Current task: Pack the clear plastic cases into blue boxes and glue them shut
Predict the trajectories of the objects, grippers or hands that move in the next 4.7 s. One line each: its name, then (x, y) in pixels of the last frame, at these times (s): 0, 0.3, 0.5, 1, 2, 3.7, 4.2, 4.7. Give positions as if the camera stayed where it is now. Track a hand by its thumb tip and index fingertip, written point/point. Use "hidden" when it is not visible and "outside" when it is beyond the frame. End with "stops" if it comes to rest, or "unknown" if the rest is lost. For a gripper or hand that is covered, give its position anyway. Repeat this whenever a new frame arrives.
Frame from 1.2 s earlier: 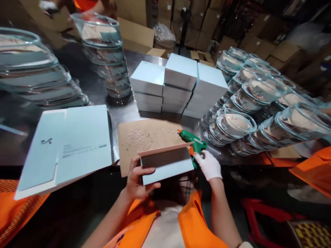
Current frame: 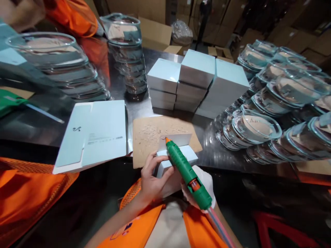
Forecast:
green hot glue gun: (186, 172) (205, 162) (210, 147) (203, 141) stops
light blue cardboard box: (172, 165) (171, 168) (172, 169) (176, 176) (159, 165) (165, 66) stops
light blue cardboard box: (94, 133) (94, 133) (94, 133) (94, 133) (94, 133) (149, 187) (161, 169) (177, 177)
left hand: (171, 166)/(169, 160) (165, 166)/(162, 160) (164, 165)/(161, 159) (166, 169)/(163, 163) (140, 145)/(139, 146) (143, 183)/(145, 165) (148, 178)/(141, 161) (168, 190)/(165, 171)
right hand: (179, 180)/(185, 183) (196, 174)/(198, 174) (203, 154)/(200, 153) (189, 150)/(187, 143) (181, 178)/(192, 166) (174, 169)/(169, 170) (190, 186)/(196, 157) (193, 166)/(197, 153)

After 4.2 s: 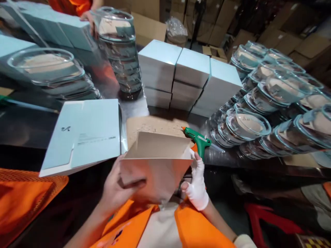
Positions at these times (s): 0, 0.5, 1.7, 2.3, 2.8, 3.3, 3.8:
green hot glue gun: (197, 139) (197, 139) (187, 165) (196, 154) (199, 139) stops
light blue cardboard box: (157, 167) (173, 174) (164, 161) (164, 166) (164, 170) (170, 178) (168, 175)
left hand: (143, 178)/(136, 161) (164, 188)/(161, 170) (163, 160)/(160, 152) (160, 163)/(157, 155) (156, 164)/(152, 156) (157, 166)/(147, 147) (155, 162)/(151, 159)
right hand: (186, 183)/(192, 155) (189, 164)/(192, 152) (180, 173)/(183, 170) (189, 166)/(193, 168) (202, 140)/(201, 148) (199, 157)/(179, 149) (186, 174)/(184, 148)

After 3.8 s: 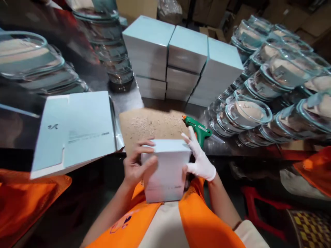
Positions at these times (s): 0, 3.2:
light blue cardboard box: (165, 169) (176, 144)
clear round case: (249, 112) (175, 148)
right hand: (185, 166)/(182, 140) (196, 160)/(204, 132)

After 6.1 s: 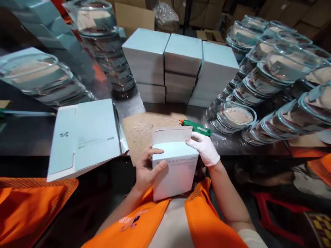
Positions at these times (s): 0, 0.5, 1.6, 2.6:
light blue cardboard box: (174, 166) (170, 169) (248, 17) (227, 43)
light blue cardboard box: (84, 138) (84, 138) (84, 138) (122, 120)
left hand: (165, 161)/(160, 155) (162, 157)/(159, 155) (139, 151)/(129, 133) (98, 122)/(81, 111)
right hand: (186, 138)/(185, 134) (181, 162)/(175, 153) (232, 65)/(256, 32) (195, 151)/(197, 139)

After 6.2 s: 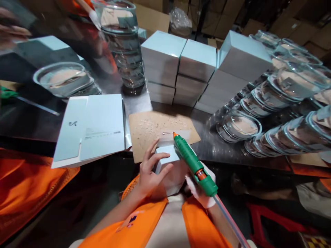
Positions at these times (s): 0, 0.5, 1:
green hot glue gun: hidden (211, 142) (201, 133)
left hand: (169, 162)/(167, 157) (160, 161)/(158, 156) (163, 166)/(161, 161)

